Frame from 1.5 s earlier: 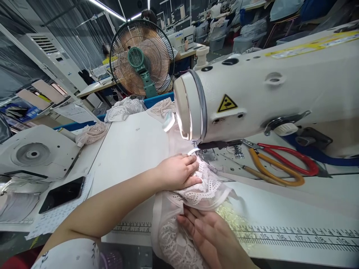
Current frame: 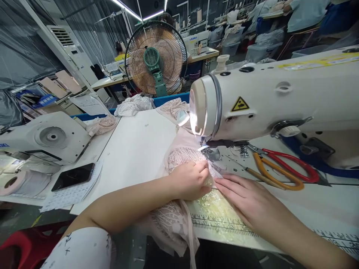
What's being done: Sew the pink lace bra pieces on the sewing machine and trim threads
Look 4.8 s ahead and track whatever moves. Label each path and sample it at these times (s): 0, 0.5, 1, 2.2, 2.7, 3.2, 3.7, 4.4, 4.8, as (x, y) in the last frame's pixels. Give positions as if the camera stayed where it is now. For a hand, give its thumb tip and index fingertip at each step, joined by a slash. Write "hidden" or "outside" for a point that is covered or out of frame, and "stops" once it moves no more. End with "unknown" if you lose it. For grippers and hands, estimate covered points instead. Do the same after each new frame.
pink lace bra piece: (179, 187) (180, 187) (178, 178) (173, 163) (184, 164) (185, 171) (186, 171) (185, 166) (183, 158)
left hand: (212, 190)/(206, 169) (207, 188)/(210, 177) (203, 178)/(208, 176) (189, 152)/(196, 156) (194, 153)/(191, 161) (193, 163)/(195, 161) (196, 163)/(200, 160) (198, 156)/(199, 155) (191, 161)/(196, 158)
right hand: (234, 196)/(214, 186) (240, 196)/(216, 185) (228, 178)/(213, 174) (227, 173)/(210, 167) (204, 204)/(197, 180) (210, 187)/(205, 179) (215, 184)/(206, 174) (213, 178)/(206, 169) (214, 177)/(208, 175)

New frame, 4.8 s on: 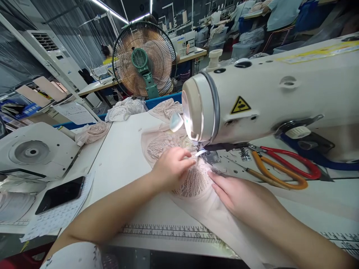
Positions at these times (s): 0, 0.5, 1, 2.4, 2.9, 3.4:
pink lace bra piece: (181, 164) (178, 158) (180, 146) (181, 145) (183, 140) (180, 133)
left hand: (189, 167)/(194, 164) (188, 191)/(184, 161) (178, 169)/(183, 147) (216, 230)/(214, 209) (198, 195)/(207, 189) (192, 178)/(200, 174)
right hand: (215, 182)/(208, 179) (219, 187)/(207, 174) (205, 172)/(213, 185) unknown

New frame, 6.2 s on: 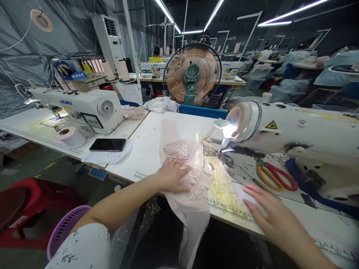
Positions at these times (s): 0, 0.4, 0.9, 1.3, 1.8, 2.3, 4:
pink lace bra piece: (185, 173) (158, 163) (156, 162) (156, 162) (156, 162) (161, 184) (137, 131)
pink lace bra piece: hidden hidden hidden (204, 122) (170, 128) (188, 152) (179, 163)
left hand: (193, 194)/(192, 173) (168, 182)/(171, 169) (174, 176)/(176, 167) (203, 141)/(207, 142) (182, 221)/(174, 221) (167, 176)/(165, 155) (180, 168)/(177, 167)
right hand: (227, 194)/(224, 183) (190, 134)/(195, 133) unknown

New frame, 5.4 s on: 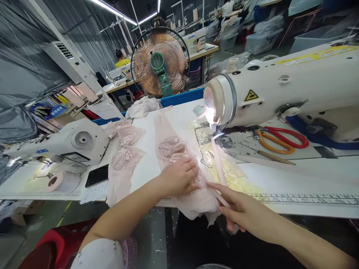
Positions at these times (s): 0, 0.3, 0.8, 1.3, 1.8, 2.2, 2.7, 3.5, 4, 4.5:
pink lace bra piece: (182, 166) (180, 159) (178, 159) stops
small gray metal thread snips: hidden hidden hidden hidden (195, 164) (194, 148) (187, 151) (194, 156) (190, 154) (193, 158)
left hand: (196, 184)/(196, 166) (194, 167)/(190, 152) (188, 162)/(186, 153) (189, 169)/(185, 160) (190, 169)/(184, 160) (189, 170)/(187, 158) (189, 170)/(187, 160) (189, 171)/(187, 158) (189, 175)/(188, 160) (189, 174)/(189, 158)
right hand: (218, 209)/(209, 185) (255, 200)/(239, 188) (318, 149)/(332, 152) unknown

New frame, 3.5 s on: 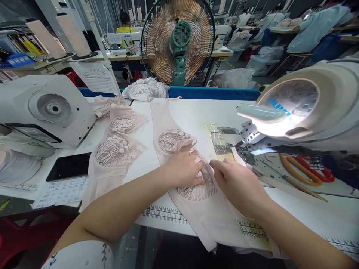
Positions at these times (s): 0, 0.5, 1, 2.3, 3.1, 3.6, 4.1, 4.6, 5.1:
small gray metal thread snips: (212, 165) (205, 160) (209, 167) (214, 174) (221, 184) (215, 177) (223, 194) (211, 169) (216, 178)
left hand: (204, 183)/(199, 165) (204, 189)/(201, 168) (204, 188)/(202, 166) (204, 193)/(211, 175) (205, 193)/(212, 177) (205, 193)/(212, 177) (205, 186)/(203, 169) (206, 198)/(211, 180) (207, 198)/(213, 181)
right hand: (218, 169)/(215, 175) (210, 162)/(207, 165) (215, 170)/(215, 177) (220, 178)/(217, 182) (228, 188)/(223, 190) (222, 182)/(218, 185) (230, 197)/(225, 201) (220, 171)/(214, 173) (226, 182)/(220, 184)

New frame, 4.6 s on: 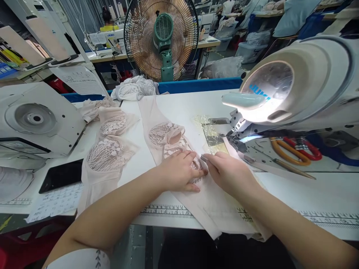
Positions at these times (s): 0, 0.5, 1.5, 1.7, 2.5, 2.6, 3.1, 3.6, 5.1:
small gray metal thread snips: (204, 161) (209, 170) (210, 169) (212, 171) (199, 157) (199, 157) (204, 156) (202, 161) hidden
right hand: (212, 163)/(207, 165) (218, 173)/(214, 175) (218, 172)/(214, 176) (220, 174)/(219, 181) (207, 159)/(206, 164) (207, 160)/(206, 164) (212, 160)/(212, 169) (212, 167)/(212, 173) (217, 169)/(222, 176)

